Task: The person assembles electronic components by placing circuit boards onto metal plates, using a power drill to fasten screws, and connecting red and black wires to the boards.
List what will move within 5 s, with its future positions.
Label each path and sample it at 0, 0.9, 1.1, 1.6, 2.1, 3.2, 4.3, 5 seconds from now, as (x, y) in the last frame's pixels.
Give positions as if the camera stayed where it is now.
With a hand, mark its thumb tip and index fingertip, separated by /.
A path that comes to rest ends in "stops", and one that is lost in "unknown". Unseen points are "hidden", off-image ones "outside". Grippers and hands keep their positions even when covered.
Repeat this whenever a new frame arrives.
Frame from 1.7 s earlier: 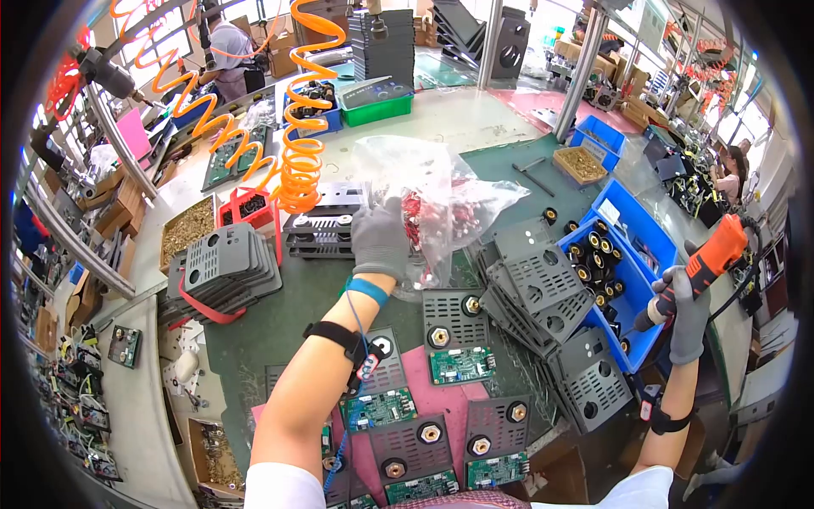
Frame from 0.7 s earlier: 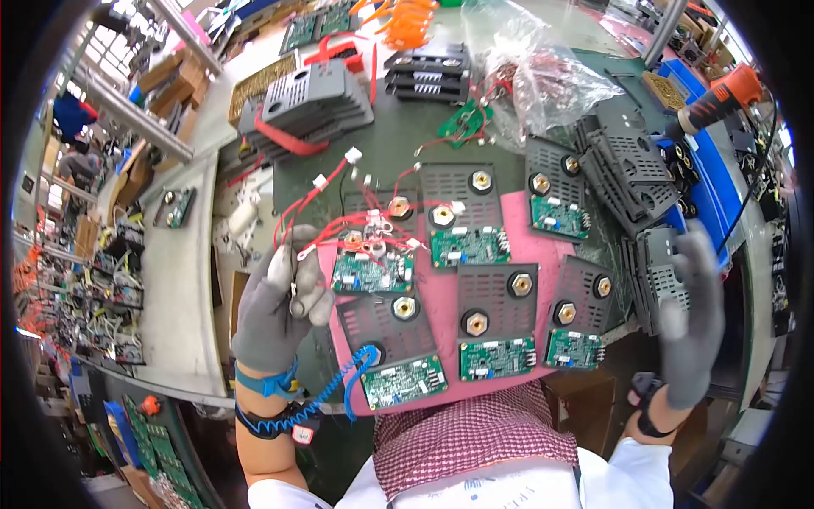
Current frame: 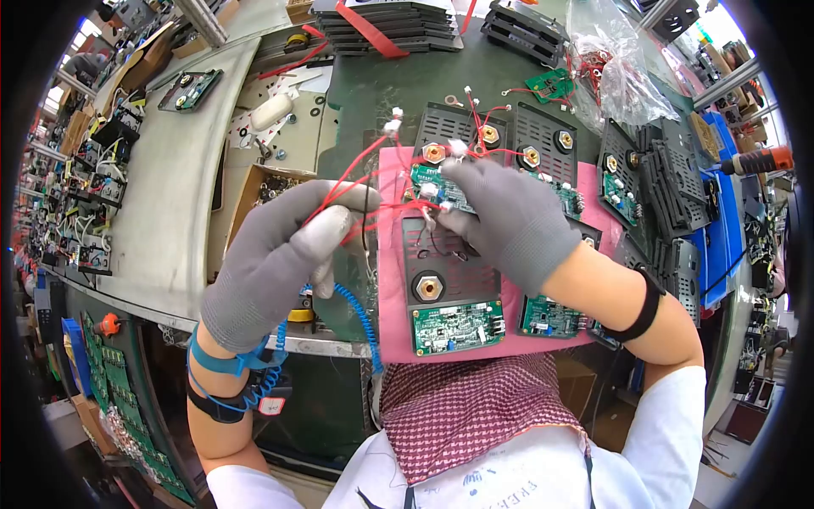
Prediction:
bunch of red and black wires: (350, 204) (408, 243) (435, 243) (428, 230) (438, 208) (341, 244) (328, 232) (339, 201)
red wire with ring terminal: hidden (552, 269) (547, 281) (544, 289) (541, 288) hidden (541, 316) (541, 316)
red wire with ring terminal: hidden hidden hidden hidden hidden (479, 347) (444, 334) (444, 334)
left hand: (332, 219)/(361, 207) (418, 261)/(423, 254) (440, 260)/(442, 253) (429, 257)/(431, 251) (433, 235)/(448, 238) (351, 265)/(372, 255) (338, 255)/(366, 249) (354, 233)/(376, 230)
right hand: (460, 219)/(463, 200) (604, 290)/(601, 278) (593, 305)/(589, 293) (587, 310)/(583, 301) (591, 298)/(577, 291) (496, 309)/(486, 302) (530, 225)/(540, 212) (578, 163)/(570, 161)

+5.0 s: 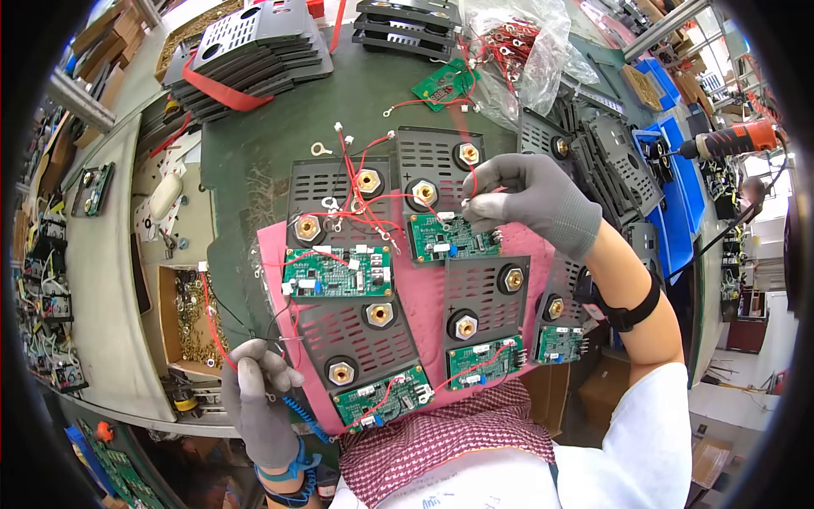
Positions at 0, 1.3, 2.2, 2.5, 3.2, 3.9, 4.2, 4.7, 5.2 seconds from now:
bunch of red and black wires: (219, 333) (233, 317) (236, 325) (234, 325) (232, 313) (234, 317) (200, 337) (500, 366) (492, 218)
red wire with ring terminal: (473, 172) (517, 167) (506, 153) stops
red wire with ring terminal: (305, 256) (305, 256) (305, 256) (305, 269) (360, 278) (378, 305) (369, 295) (342, 289) (342, 289)
left hand: (241, 363)/(264, 346) (250, 344)/(270, 330) (252, 345)/(271, 331) (252, 348)/(269, 334) (252, 340)/(270, 327) (248, 338)/(267, 325) (221, 378)/(248, 362) (507, 443)/(514, 418) (501, 268)/(507, 268)
right hand: (478, 201)/(470, 195) (488, 214)/(488, 206) (420, 261)/(432, 246) (345, 255)/(344, 236) (368, 247)/(364, 230) (369, 246)/(361, 236) (368, 247)/(352, 235) (534, 373)/(510, 348) (609, 197)/(603, 192)

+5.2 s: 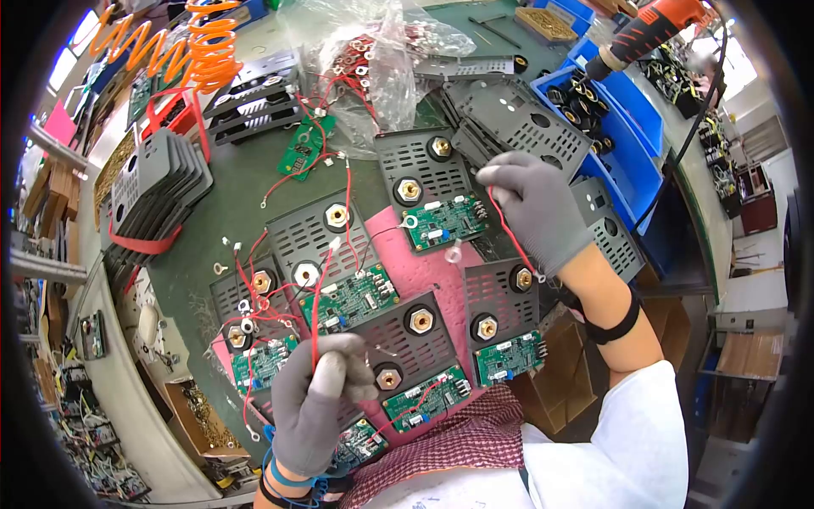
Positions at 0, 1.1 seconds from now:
bunch of red and black wires: (317, 312) (300, 327)
red wire with ring terminal: (511, 233) (503, 212)
left hand: (330, 360)/(355, 346) (308, 373)/(326, 366)
right hand: (500, 191)/(492, 188) (474, 188)/(461, 188)

